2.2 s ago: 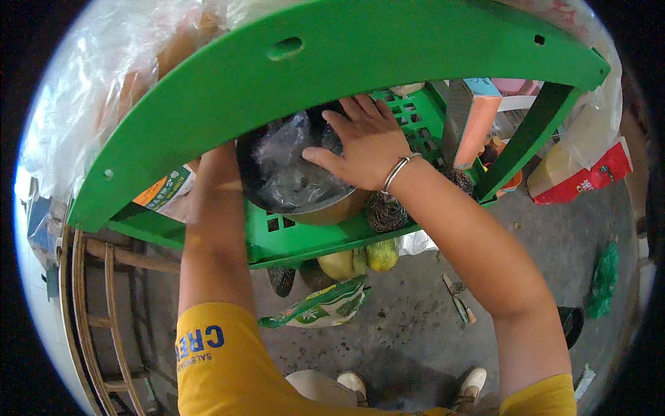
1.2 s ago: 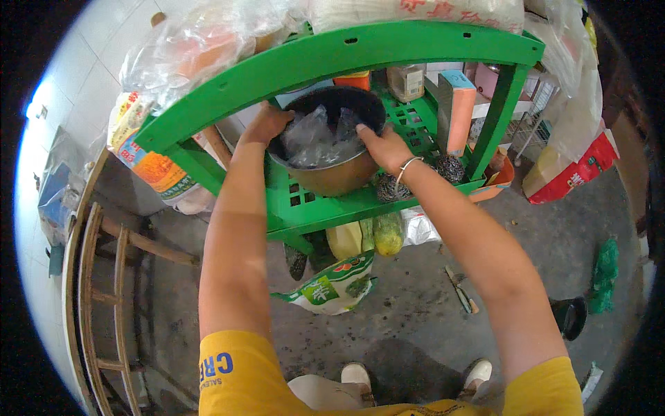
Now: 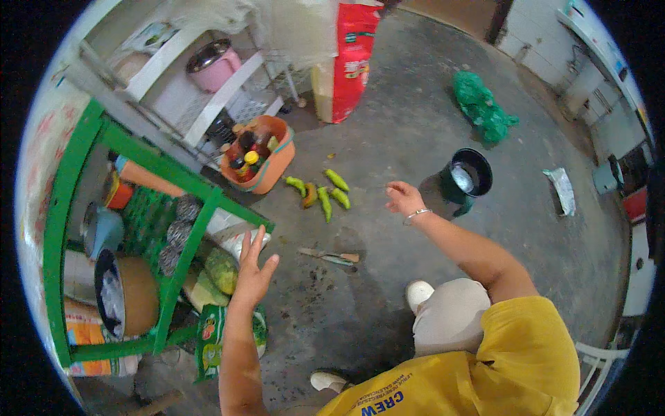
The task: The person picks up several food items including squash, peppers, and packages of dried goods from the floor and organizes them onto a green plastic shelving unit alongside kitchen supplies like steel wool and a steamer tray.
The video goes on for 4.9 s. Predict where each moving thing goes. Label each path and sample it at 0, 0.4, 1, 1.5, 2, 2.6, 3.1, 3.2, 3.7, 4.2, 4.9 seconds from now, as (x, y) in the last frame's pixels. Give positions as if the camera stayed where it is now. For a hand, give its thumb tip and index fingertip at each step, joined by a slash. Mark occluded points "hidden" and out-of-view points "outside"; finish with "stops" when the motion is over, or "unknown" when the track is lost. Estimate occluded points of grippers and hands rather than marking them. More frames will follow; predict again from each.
dark green pot with handle: (465, 177) (464, 174) (394, 168) (355, 190) (327, 222) (317, 243) (328, 240) (327, 240) (324, 244) (314, 240) (334, 222)
left hand: (272, 260)/(260, 236) (297, 251)/(282, 227) (307, 258)/(293, 232) (295, 271)/(279, 247) (292, 271)/(277, 252) (295, 268)/(282, 249) (313, 273)/(286, 248) (313, 272)/(287, 249) (301, 265)/(291, 251) (295, 260)/(288, 252) (268, 248)/(253, 231)
right hand: (386, 193)/(386, 190) (453, 198)/(460, 203) (430, 195)/(428, 194) (403, 202)/(401, 200) (375, 235)/(378, 222) (368, 254)/(369, 242) (372, 251)/(366, 233) (379, 254)/(373, 238) (373, 258)/(372, 244) (369, 253)/(371, 241) (375, 235)/(382, 226)

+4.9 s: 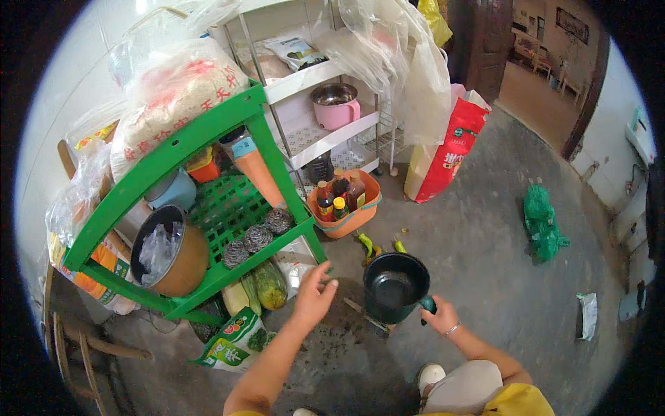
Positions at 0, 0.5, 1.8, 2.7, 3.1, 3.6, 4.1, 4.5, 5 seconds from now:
dark green pot with handle: (396, 287) (398, 277) (304, 111) (302, 133) stops
left hand: (334, 284)/(328, 265) (265, 258)/(260, 243) (329, 216)/(335, 200) (337, 217)/(338, 197) (298, 264)/(298, 246) (261, 292)/(254, 281) (291, 336)/(284, 316) (242, 314)/(234, 298) (219, 338)/(213, 331)
right hand: (423, 311)/(430, 306) (425, 303)/(433, 299) (319, 114)/(331, 113) (329, 164)/(333, 153) (354, 206)/(361, 194) (378, 209)/(385, 195) (360, 261)/(360, 251) (359, 272)/(358, 265) (342, 298)/(341, 288)

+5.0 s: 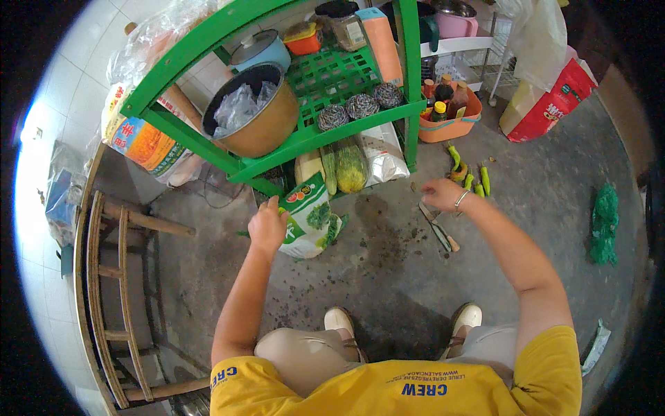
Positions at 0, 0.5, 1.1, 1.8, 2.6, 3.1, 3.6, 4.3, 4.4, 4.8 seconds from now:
green and white food bag: (306, 218) (309, 228) (349, 235) (360, 226) (412, 182) (375, 174) (380, 147) (377, 150) stops
left hand: (282, 212)/(277, 204) (295, 220)/(290, 216) (328, 228)/(322, 224) (336, 224)/(326, 221) (409, 210)/(415, 197) (357, 208)/(356, 172) (357, 179)/(367, 155) (395, 128)/(384, 130) (388, 128)/(381, 132) (379, 168)/(382, 168)
right hand: (424, 200)/(424, 190) (403, 218)/(399, 197) (370, 223)/(371, 217) (382, 238)/(383, 203) (418, 207)/(414, 199) (387, 184)/(384, 159) (414, 177)/(414, 153) (441, 163)/(440, 157) (444, 167)/(442, 161) (406, 165)/(408, 144)

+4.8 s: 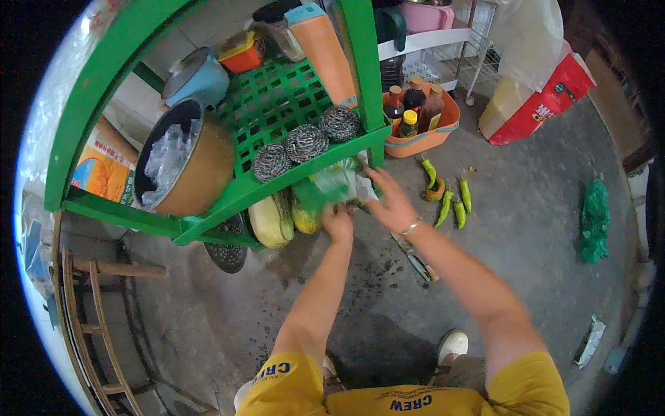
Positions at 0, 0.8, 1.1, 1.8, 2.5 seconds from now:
green and white food bag: (330, 185) (311, 193) (306, 199) (302, 194) (320, 188)
left hand: (340, 197)/(344, 196) (299, 209)/(283, 201) (307, 219)/(296, 206) (306, 221)/(276, 202) (269, 259)/(243, 238)
right hand: (370, 198)/(371, 173) (349, 215)/(354, 197) (359, 220)/(366, 204) (363, 207)/(363, 195) (349, 225)/(352, 179)

